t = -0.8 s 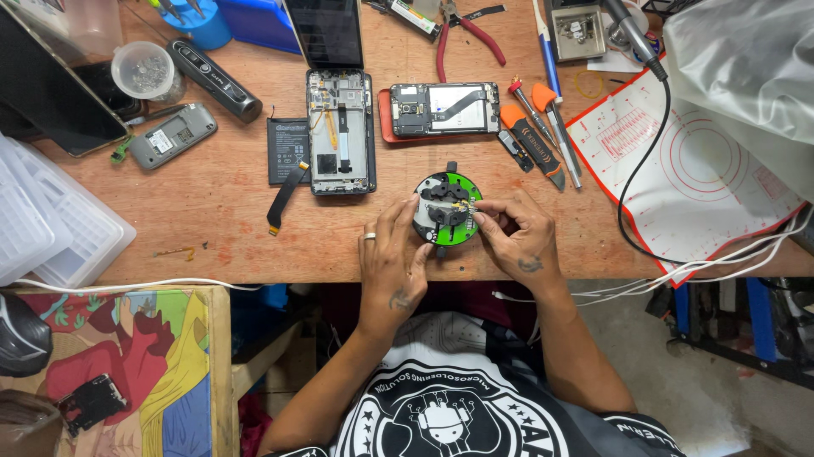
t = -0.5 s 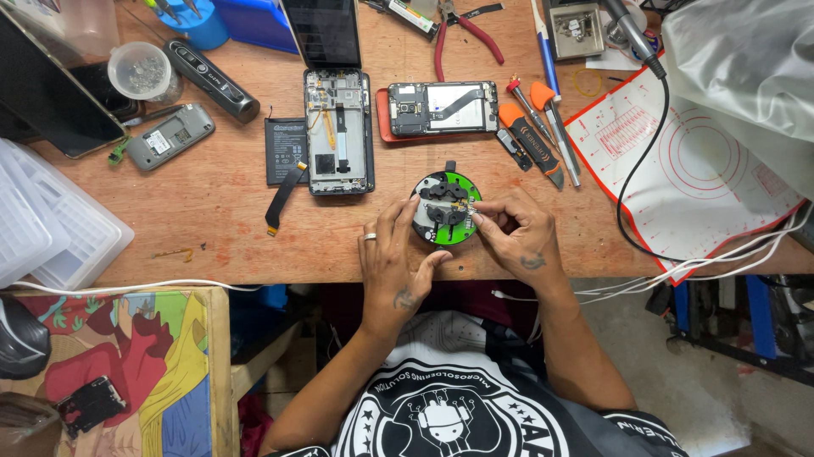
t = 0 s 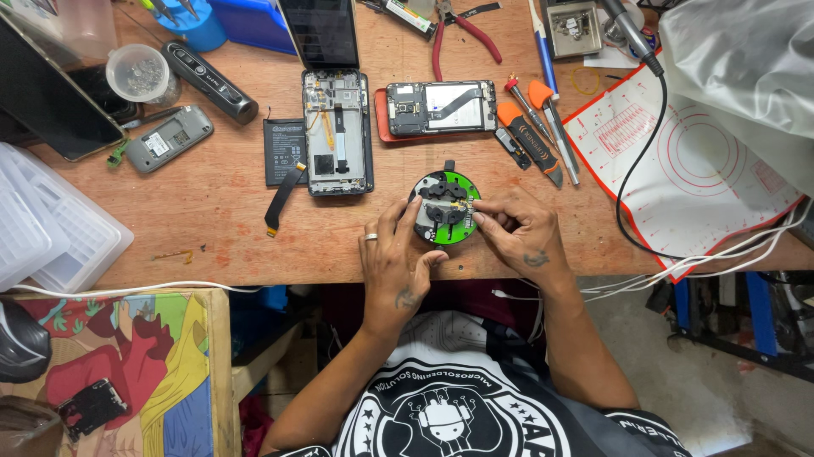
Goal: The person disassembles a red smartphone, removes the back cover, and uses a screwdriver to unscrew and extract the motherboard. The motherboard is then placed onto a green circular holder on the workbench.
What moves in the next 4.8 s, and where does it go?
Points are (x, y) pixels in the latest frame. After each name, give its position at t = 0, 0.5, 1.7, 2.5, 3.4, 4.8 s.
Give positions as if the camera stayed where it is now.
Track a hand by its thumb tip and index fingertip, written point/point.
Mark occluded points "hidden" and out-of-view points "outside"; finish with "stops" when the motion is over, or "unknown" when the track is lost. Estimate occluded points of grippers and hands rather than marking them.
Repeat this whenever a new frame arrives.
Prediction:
left hand: (446, 254)/(415, 200) (443, 245)/(415, 182) (461, 263)/(427, 172) (420, 191)/(452, 162) (447, 171)/(458, 155) (450, 166)/(449, 165)

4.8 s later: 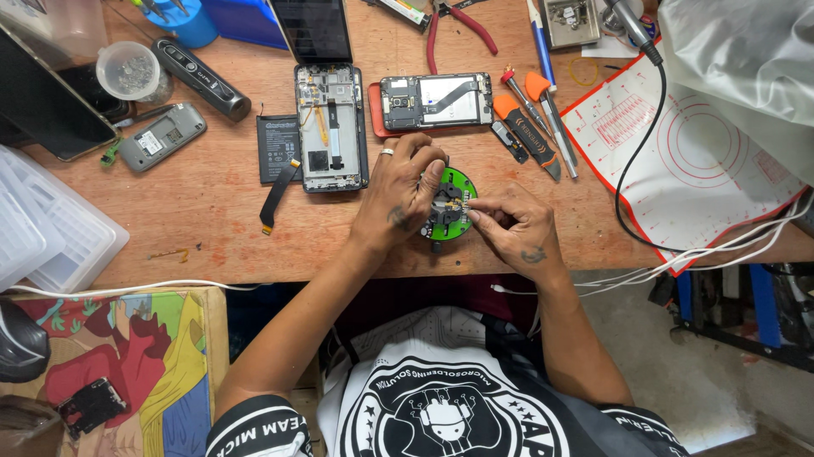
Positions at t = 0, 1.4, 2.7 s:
left hand: (442, 163)/(441, 161) (447, 260)/(434, 165) (449, 254)/(422, 175)

